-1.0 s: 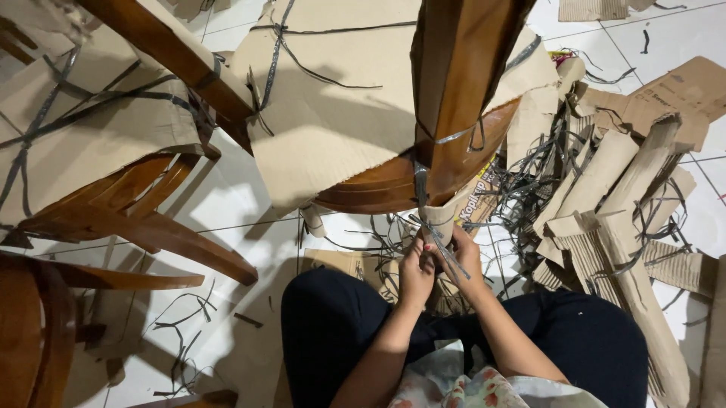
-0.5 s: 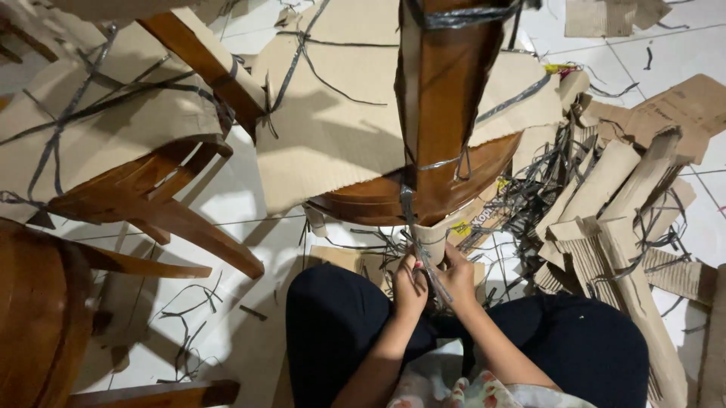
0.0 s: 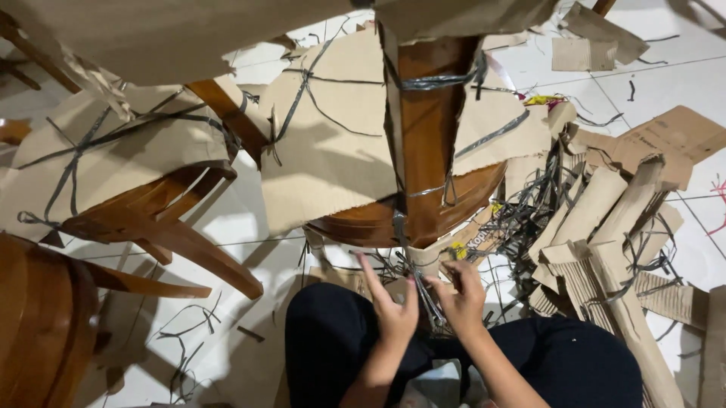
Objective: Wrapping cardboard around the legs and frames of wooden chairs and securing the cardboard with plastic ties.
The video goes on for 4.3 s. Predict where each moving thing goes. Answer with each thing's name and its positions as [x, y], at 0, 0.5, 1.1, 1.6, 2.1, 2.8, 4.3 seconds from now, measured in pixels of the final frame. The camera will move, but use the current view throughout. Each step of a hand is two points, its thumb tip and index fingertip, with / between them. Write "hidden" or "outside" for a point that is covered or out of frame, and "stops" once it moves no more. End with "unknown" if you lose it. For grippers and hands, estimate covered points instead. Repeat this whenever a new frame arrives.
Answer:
wooden chair wrapped in cardboard: [391, 142] [396, 130] [388, 112] [365, 118] [354, 109] [351, 129] [412, 138]
black plastic tie: [425, 295] [431, 293] [413, 276] [364, 272] hidden hidden hidden
left hand: [409, 280]/[364, 259] [387, 247]/[328, 234] [366, 216]/[312, 200] [317, 212]/[281, 199] [395, 263]/[347, 254] [374, 268]/[349, 271] [400, 271]/[351, 261]
right hand: [427, 280]/[444, 265] [416, 269]/[427, 255] [404, 253]/[413, 244] [368, 257]/[380, 255] [434, 233]/[435, 226] [462, 175]/[459, 178] [482, 259]/[493, 252]

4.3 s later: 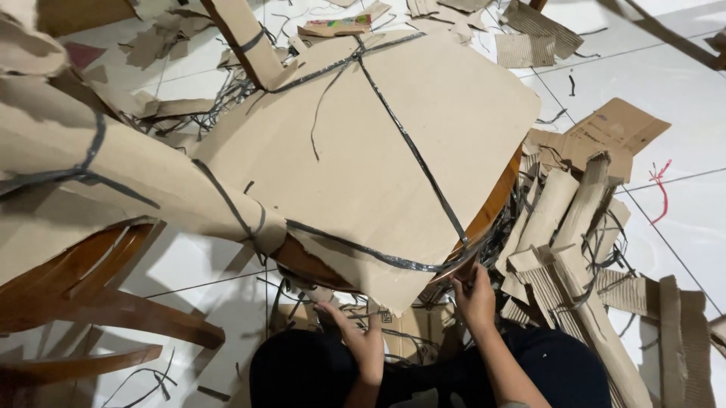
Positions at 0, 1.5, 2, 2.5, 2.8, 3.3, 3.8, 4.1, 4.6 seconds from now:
wooden chair wrapped in cardboard: [369, 164] [363, 149] stops
black plastic tie: hidden hidden [422, 312] [411, 302] [423, 308] [422, 309] [442, 313] [460, 318] [441, 319]
left hand: [373, 307]/[319, 303] [347, 282]/[300, 264] [424, 302]/[435, 308] [400, 295]/[391, 279] [399, 297]/[401, 291] [413, 302]/[420, 305] [414, 303]/[420, 313] [421, 304]/[428, 315] [408, 296]/[415, 306]
right hand: [454, 279]/[464, 270] [433, 282]/[450, 266] [412, 324]/[416, 328] [432, 310]/[423, 299] [441, 305]/[443, 302] [428, 314]/[427, 314] [459, 290]/[466, 312] [476, 279]/[479, 292] [464, 329]/[459, 326]

